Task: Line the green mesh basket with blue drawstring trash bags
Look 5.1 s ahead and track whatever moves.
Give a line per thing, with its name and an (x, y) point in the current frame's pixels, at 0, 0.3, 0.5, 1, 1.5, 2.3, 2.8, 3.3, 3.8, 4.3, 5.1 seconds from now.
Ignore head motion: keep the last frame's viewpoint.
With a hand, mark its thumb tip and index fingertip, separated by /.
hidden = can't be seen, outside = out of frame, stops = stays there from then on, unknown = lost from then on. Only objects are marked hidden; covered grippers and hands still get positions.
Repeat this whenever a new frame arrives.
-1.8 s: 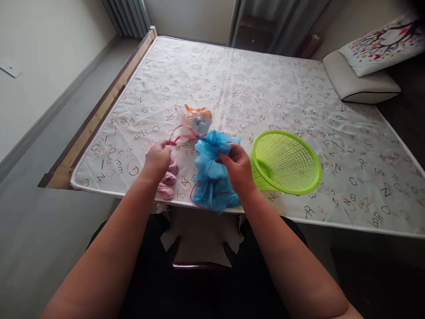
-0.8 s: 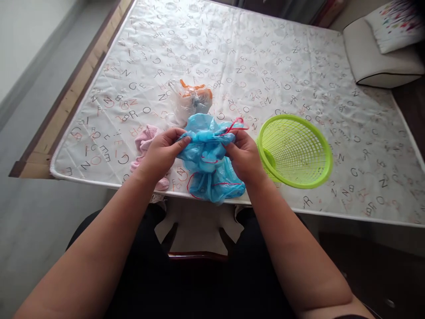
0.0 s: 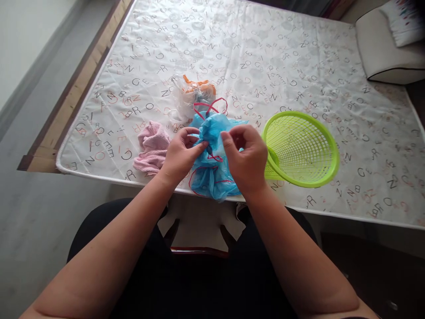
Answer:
blue drawstring trash bag: (212, 135) (214, 137) (212, 137) (211, 140) (208, 140) (206, 142) (208, 141) (207, 138) (208, 140) (209, 137) (221, 151)
left hand: (211, 144)/(200, 134) (210, 136)/(205, 133) (212, 139)/(205, 139) (212, 140)/(206, 132) (210, 139)/(205, 136) (208, 135)/(198, 148) (197, 130)/(187, 140) (203, 133)/(195, 140) (203, 134)/(198, 140) (216, 149)/(208, 142) (227, 163)/(217, 151)
right hand: (222, 134)/(226, 137) (213, 138)/(219, 138) (211, 140)/(218, 144) (210, 145)/(216, 131) (206, 148)/(215, 129) (206, 145)/(213, 136) (217, 138)/(222, 138) (213, 138)/(216, 136) (211, 143)/(214, 146) (214, 144)/(214, 133) (240, 128)/(243, 137)

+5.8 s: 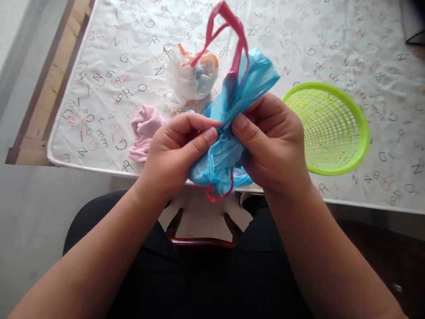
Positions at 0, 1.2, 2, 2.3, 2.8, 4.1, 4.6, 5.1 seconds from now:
blue drawstring trash bag: (224, 131) (205, 146) (208, 131) (213, 123) (218, 128) (211, 141) (212, 140) (207, 139)
left hand: (224, 134)/(219, 129) (201, 117)/(196, 128) (206, 143)/(204, 147) (196, 132)/(203, 141) (180, 125)/(187, 127) (195, 128)/(186, 131) (197, 132)/(182, 128) (208, 145)/(210, 140)
right hand: (228, 119)/(230, 117) (224, 146)/(211, 107) (232, 109)/(235, 114) (256, 102)/(248, 103) (289, 81)/(294, 85) unknown

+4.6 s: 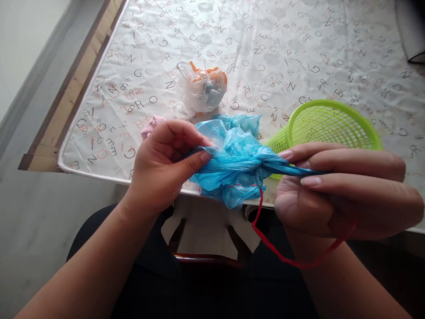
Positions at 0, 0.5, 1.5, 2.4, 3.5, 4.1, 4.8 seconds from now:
blue drawstring trash bag: (232, 159) (225, 157) (230, 166) (229, 150) (216, 151) (215, 153) (224, 146)
left hand: (217, 152)/(200, 146) (228, 165)/(230, 159) (225, 166)/(234, 170) (214, 153)/(219, 150) unknown

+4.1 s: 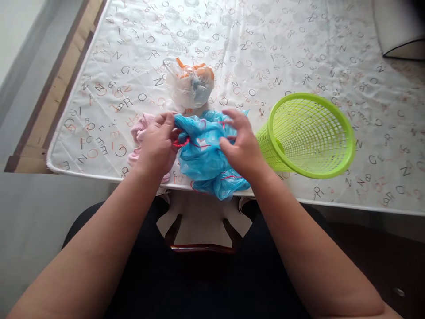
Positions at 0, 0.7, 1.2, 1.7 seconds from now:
blue drawstring trash bag: (201, 146) (210, 139) (203, 143) (191, 132)
left hand: (175, 111)/(179, 117) (166, 105)/(163, 116) (177, 140)/(173, 124) (114, 90)/(107, 85)
right hand: (222, 140)/(221, 116) (251, 115)/(252, 115) (235, 127)/(233, 112) (254, 120)/(261, 104)

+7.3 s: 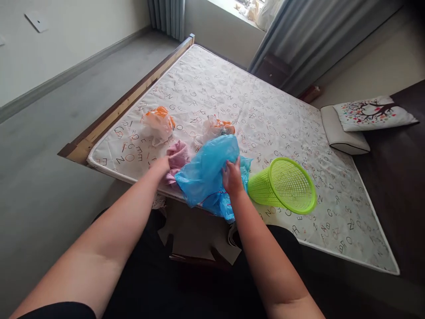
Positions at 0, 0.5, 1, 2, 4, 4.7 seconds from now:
blue drawstring trash bag: (207, 168) (195, 164) (192, 158) (188, 156) (189, 163) (189, 163)
blue drawstring trash bag: (224, 197) (224, 197) (224, 197) (240, 183) (241, 186) (238, 231)
right hand: (226, 161)/(235, 153) (198, 177)/(202, 170) (191, 197)/(184, 191) (243, 209)/(235, 204) (253, 202)/(250, 203) (265, 273)/(262, 251)

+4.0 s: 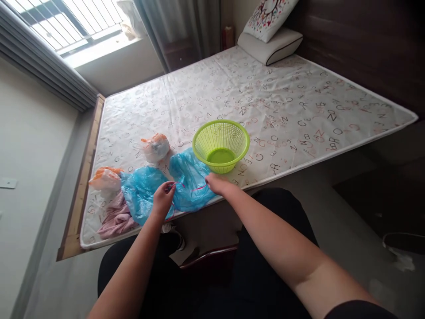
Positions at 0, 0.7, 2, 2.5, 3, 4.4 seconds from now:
blue drawstring trash bag: (191, 179) (185, 225) (182, 203) (192, 215) (212, 164) (184, 179)
green mesh basket: (221, 147) (221, 147) (221, 147) (221, 147) (221, 147) (185, 186)
left hand: (175, 187)/(175, 185) (162, 251)/(163, 240) (143, 219)/(150, 214) (192, 203)/(200, 204) (213, 164)/(211, 150) (176, 199)/(165, 194)
right hand: (208, 184)/(207, 186) (218, 243)/(214, 224) (217, 221)/(219, 222) (191, 215)/(191, 204) (203, 185)/(199, 160) (183, 172)/(184, 172)

